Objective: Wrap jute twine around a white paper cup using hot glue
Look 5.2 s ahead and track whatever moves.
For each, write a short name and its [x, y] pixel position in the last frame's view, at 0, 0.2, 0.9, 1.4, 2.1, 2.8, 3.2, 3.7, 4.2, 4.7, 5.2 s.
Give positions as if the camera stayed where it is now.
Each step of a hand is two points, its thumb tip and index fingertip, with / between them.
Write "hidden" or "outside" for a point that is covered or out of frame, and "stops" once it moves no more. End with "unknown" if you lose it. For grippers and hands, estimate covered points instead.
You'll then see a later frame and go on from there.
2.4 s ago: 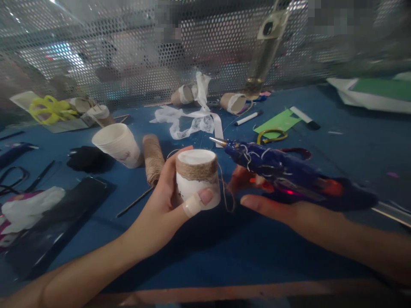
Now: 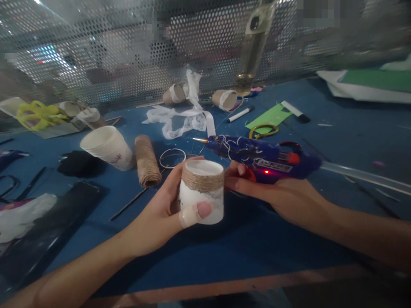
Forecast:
white paper cup with twine band: [202, 192] [203, 192] [198, 190] [198, 191] [185, 181] [174, 181] [176, 180] [173, 178] stops
blue hot glue gun: [265, 159] [266, 160] [262, 158] [263, 159] [288, 180] [291, 193] [292, 203] [291, 203] [292, 206] [294, 207] [295, 204]
jute twine strand: [225, 179] [226, 179] [220, 178] [220, 179] [217, 186] [207, 191] [207, 197] [205, 196] stops
left hand: [213, 207]/[205, 161] [212, 210]/[205, 161] [209, 196]/[197, 157] [206, 193]/[205, 169] [190, 192]/[189, 163] [170, 189]/[179, 158] [175, 189]/[179, 159] [175, 189]/[175, 156] [177, 190]/[173, 152] [173, 190]/[176, 156] [171, 190]/[177, 153]
right hand: [213, 185]/[241, 182] [214, 185]/[239, 182] [216, 180]/[230, 179] [219, 180]/[229, 184] [231, 186]/[248, 185] [247, 194]/[271, 203] [248, 194]/[273, 204] [250, 194]/[275, 204] [254, 196]/[277, 205] [256, 202]/[278, 204] [257, 196]/[280, 205]

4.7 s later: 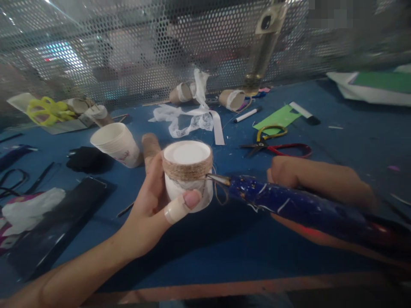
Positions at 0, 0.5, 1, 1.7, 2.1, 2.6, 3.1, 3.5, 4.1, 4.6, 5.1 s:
white paper cup with twine band: [188, 175] [187, 177] [187, 177] [198, 176] [203, 177] [206, 181] [210, 187] [213, 188] [215, 191] [217, 197] [216, 196]
blue hot glue gun: [311, 210] [314, 207] [313, 202] [283, 163] [280, 161] [287, 160] [291, 157] [285, 159] [287, 161] [279, 167] [281, 170]
jute twine strand: [220, 194] [220, 193] [218, 192] [228, 191] [233, 193] [236, 190] [241, 189] [241, 188] [246, 183] [238, 182] [238, 181]
left hand: [187, 188]/[189, 154] [187, 188]/[191, 151] [184, 186]/[192, 151] [215, 184]/[199, 155] [221, 187]/[202, 158] [223, 193]/[204, 158] [222, 199]/[212, 166] [217, 196]/[216, 166] [220, 194]/[219, 167] [230, 203]/[228, 175] [237, 211]/[233, 172]
right hand: [270, 203]/[295, 205] [271, 197]/[298, 207] [266, 192]/[296, 202] [233, 196]/[235, 188] [233, 200]/[236, 183] [226, 185]/[240, 179] [230, 182]/[255, 184] [229, 184]/[254, 188] [227, 186]/[256, 181] [233, 182]/[241, 175] [235, 187]/[242, 173]

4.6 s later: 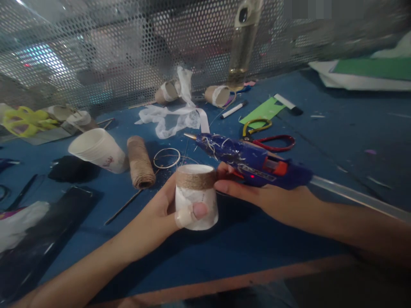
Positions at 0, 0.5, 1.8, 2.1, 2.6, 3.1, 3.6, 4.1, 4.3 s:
white paper cup with twine band: [196, 197] [194, 196] [180, 185] [171, 181] [167, 178] [166, 177] [166, 177] [166, 180] [166, 181]
blue hot glue gun: [254, 162] [254, 165] [271, 173] [279, 180] [277, 189] [279, 200] [280, 201] [277, 194] [277, 195]
jute twine strand: [217, 180] [216, 179] [207, 186] [200, 183] [198, 187] [195, 194] [195, 194] [195, 189] [194, 189]
left hand: [205, 203]/[209, 174] [210, 210]/[213, 170] [190, 192]/[187, 167] [181, 182]/[181, 161] [176, 183]/[176, 160] [181, 182]/[173, 157] [182, 182]/[173, 156] [160, 180]/[174, 158] [157, 176]/[175, 159]
right hand: [210, 181]/[221, 173] [212, 186]/[220, 171] [220, 182]/[238, 184] [231, 185]/[251, 192] [238, 189]/[260, 196] [246, 192]/[262, 199] [247, 191]/[263, 199] [241, 187]/[264, 197] [241, 187]/[265, 199]

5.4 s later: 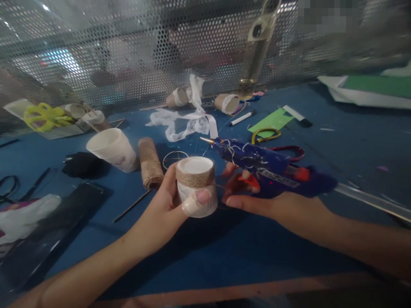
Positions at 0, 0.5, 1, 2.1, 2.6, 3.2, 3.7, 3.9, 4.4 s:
white paper cup with twine band: [196, 187] [199, 188] [203, 192] [207, 196] [207, 196] [205, 198] [207, 200] [207, 199] [205, 191]
blue hot glue gun: [271, 169] [279, 166] [272, 163] [272, 163] [272, 163] [270, 166] [268, 166] [267, 167] [264, 173]
jute twine strand: [220, 188] [226, 188] [228, 189] [229, 184] [229, 184] [228, 184] [228, 184] [228, 184] [217, 178]
left hand: [212, 184]/[202, 167] [212, 188]/[203, 172] [217, 192]/[210, 173] [212, 192]/[213, 174] [212, 191]/[213, 173] [212, 194]/[211, 175] [214, 195]/[213, 176] [210, 192]/[215, 176] [204, 173]/[216, 181]
right hand: [218, 202]/[230, 181] [220, 181]/[239, 184] [217, 179]/[242, 186] [217, 184]/[240, 178] [218, 177]/[240, 178] [217, 185]/[236, 182] [214, 184]/[236, 179] [215, 181]/[233, 178] [222, 217]/[218, 160]

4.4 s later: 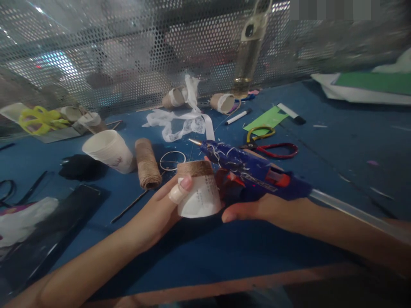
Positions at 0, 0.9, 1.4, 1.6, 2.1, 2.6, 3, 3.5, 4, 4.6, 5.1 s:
white paper cup with twine band: [198, 189] hidden hidden hidden [211, 166] [209, 171] [207, 175] [207, 178] stops
blue hot glue gun: [254, 170] hidden hidden hidden [269, 161] [265, 165] [262, 170] [262, 174] stops
jute twine strand: [209, 176] [191, 167] [191, 164] [190, 166] [189, 169] stops
left hand: [196, 172]/[210, 179] [192, 169]/[189, 186] [191, 169]/[190, 185] [189, 168]/[187, 183] [190, 170]/[185, 183] [188, 172]/[184, 185] [192, 172]/[183, 184] [190, 170]/[186, 180] [181, 166]/[184, 181] [185, 168]/[185, 184] [188, 169]/[183, 188]

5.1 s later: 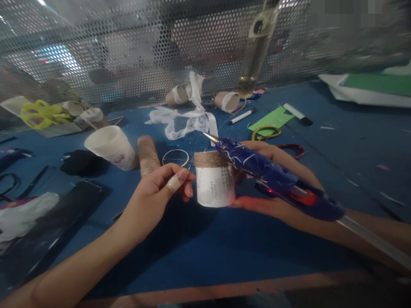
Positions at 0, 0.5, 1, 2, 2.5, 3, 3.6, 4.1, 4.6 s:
white paper cup with twine band: [215, 180] [214, 180] [214, 181] [213, 180] [214, 181] [213, 180] [209, 181] [206, 184] [197, 184]
blue hot glue gun: [274, 177] [272, 179] [270, 179] [271, 180] [271, 179] [270, 179] [267, 189] [268, 192] [271, 198]
left hand: [194, 167]/[188, 187] [194, 167]/[188, 189] [191, 169]/[188, 189] [190, 170]/[187, 188] [191, 172]/[188, 187] [190, 167]/[186, 184] [216, 188]/[204, 165] [215, 194]/[209, 168] [213, 196]/[208, 171]
right hand: [228, 204]/[229, 155] [226, 204]/[228, 162] [226, 204]/[229, 164] [225, 203]/[228, 166] [226, 205]/[227, 162] [227, 206]/[229, 162] [221, 203]/[240, 186] [220, 209]/[231, 175] [226, 200]/[246, 187]

